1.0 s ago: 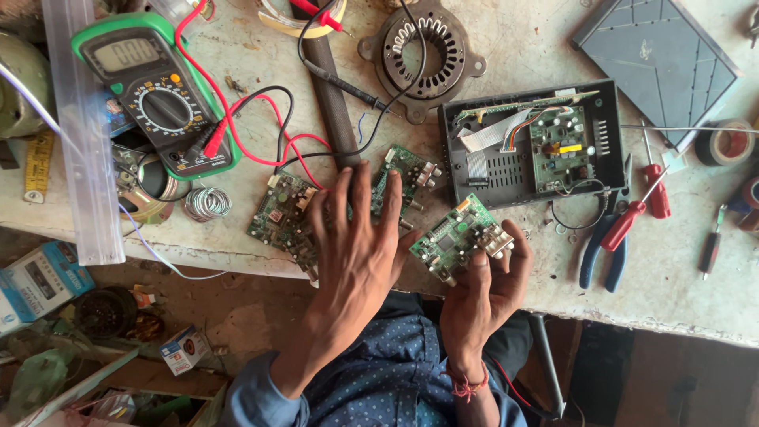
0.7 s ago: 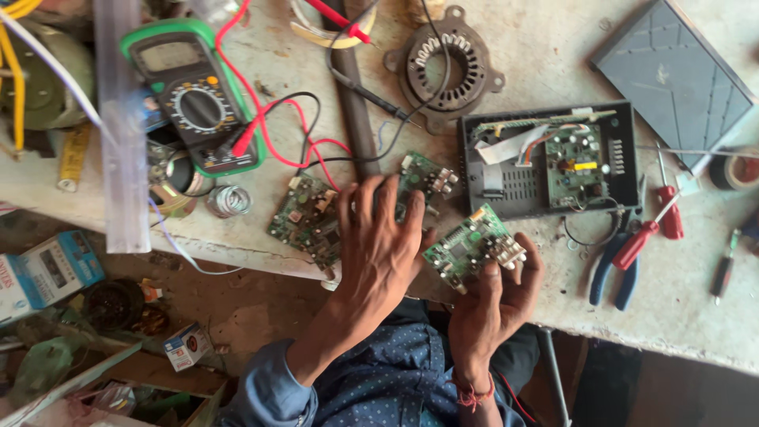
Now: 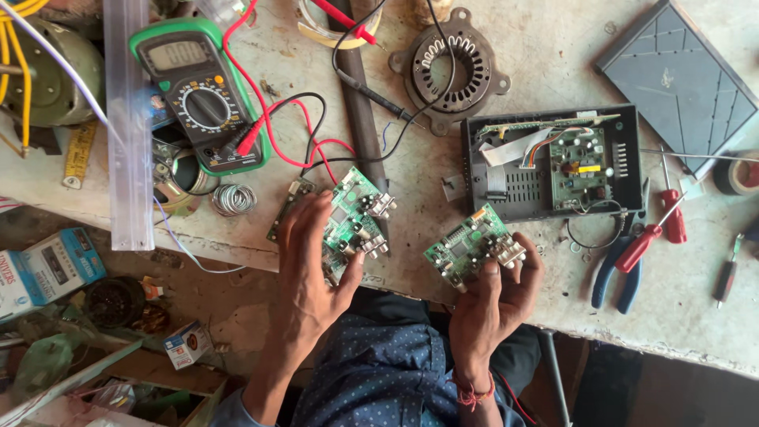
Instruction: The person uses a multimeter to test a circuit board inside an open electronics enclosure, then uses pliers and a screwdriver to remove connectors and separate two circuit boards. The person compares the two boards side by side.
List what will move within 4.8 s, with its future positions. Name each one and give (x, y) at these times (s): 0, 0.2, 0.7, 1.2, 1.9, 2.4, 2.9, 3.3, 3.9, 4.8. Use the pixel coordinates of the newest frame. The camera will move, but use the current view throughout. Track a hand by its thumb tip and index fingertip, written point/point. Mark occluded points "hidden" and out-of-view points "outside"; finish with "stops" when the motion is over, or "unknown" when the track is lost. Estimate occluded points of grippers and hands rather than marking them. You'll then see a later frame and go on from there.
green circuit board with dark green underside: (473, 248) (471, 247) (463, 241) (459, 240) (457, 238) (452, 241) (453, 241) (452, 241) (444, 242) (445, 241)
green circuit board with bright green underside: (353, 212) (359, 212) (364, 199) (360, 198) (366, 193) (365, 193) (367, 196) (366, 199) (368, 198) (374, 200)
left hand: (359, 251)/(326, 200) (358, 250)/(325, 196) (356, 237)/(333, 175) (354, 239)/(329, 173) (323, 210)/(337, 187) (316, 184)/(345, 207) (313, 182)/(347, 200) (312, 181)/(341, 209) (327, 192)/(346, 202) (377, 243)/(360, 197)
right hand: (492, 262)/(519, 238) (490, 261)/(517, 235) (476, 260)/(510, 236) (470, 259)/(506, 237) (468, 258)/(506, 237) (463, 260)/(496, 247) (462, 260)/(494, 247) (462, 260)/(494, 247) (455, 259)/(486, 246) (455, 259)/(486, 244)

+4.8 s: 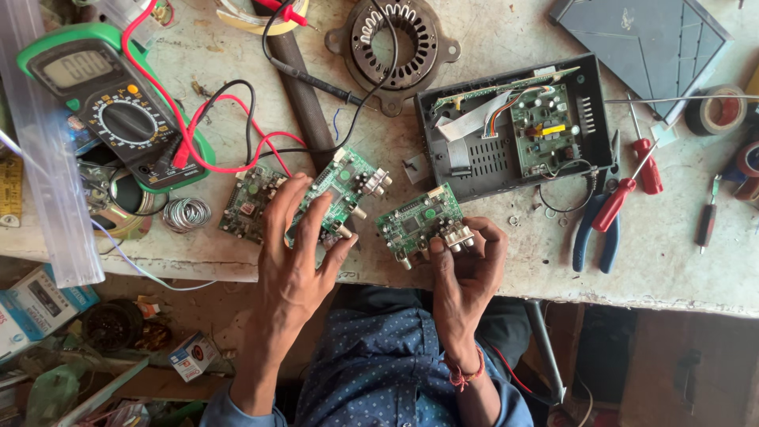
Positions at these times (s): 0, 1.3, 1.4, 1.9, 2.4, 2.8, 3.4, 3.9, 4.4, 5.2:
green circuit board with dark green underside: (423, 224) (418, 226) (419, 227) (484, 252) (491, 254) (480, 256) stops
green circuit board with bright green underside: (343, 193) (301, 177) (301, 180) (308, 169) (309, 173) (286, 181) (303, 216) stops
left hand: (353, 236)/(326, 192) (246, 197)/(283, 196) (246, 200)/(281, 192) (302, 206)/(286, 184) (310, 211)/(292, 184) (288, 231)/(264, 203) (305, 261)/(284, 223) (327, 257)/(307, 203) (330, 268)/(246, 197) (325, 252)/(273, 183)
right hand: (436, 241)/(465, 222) (435, 240)/(460, 220) (434, 241)/(460, 220) (474, 244)/(452, 229) (465, 237)/(447, 224) (482, 246)/(459, 228) (482, 245)/(465, 245) stops

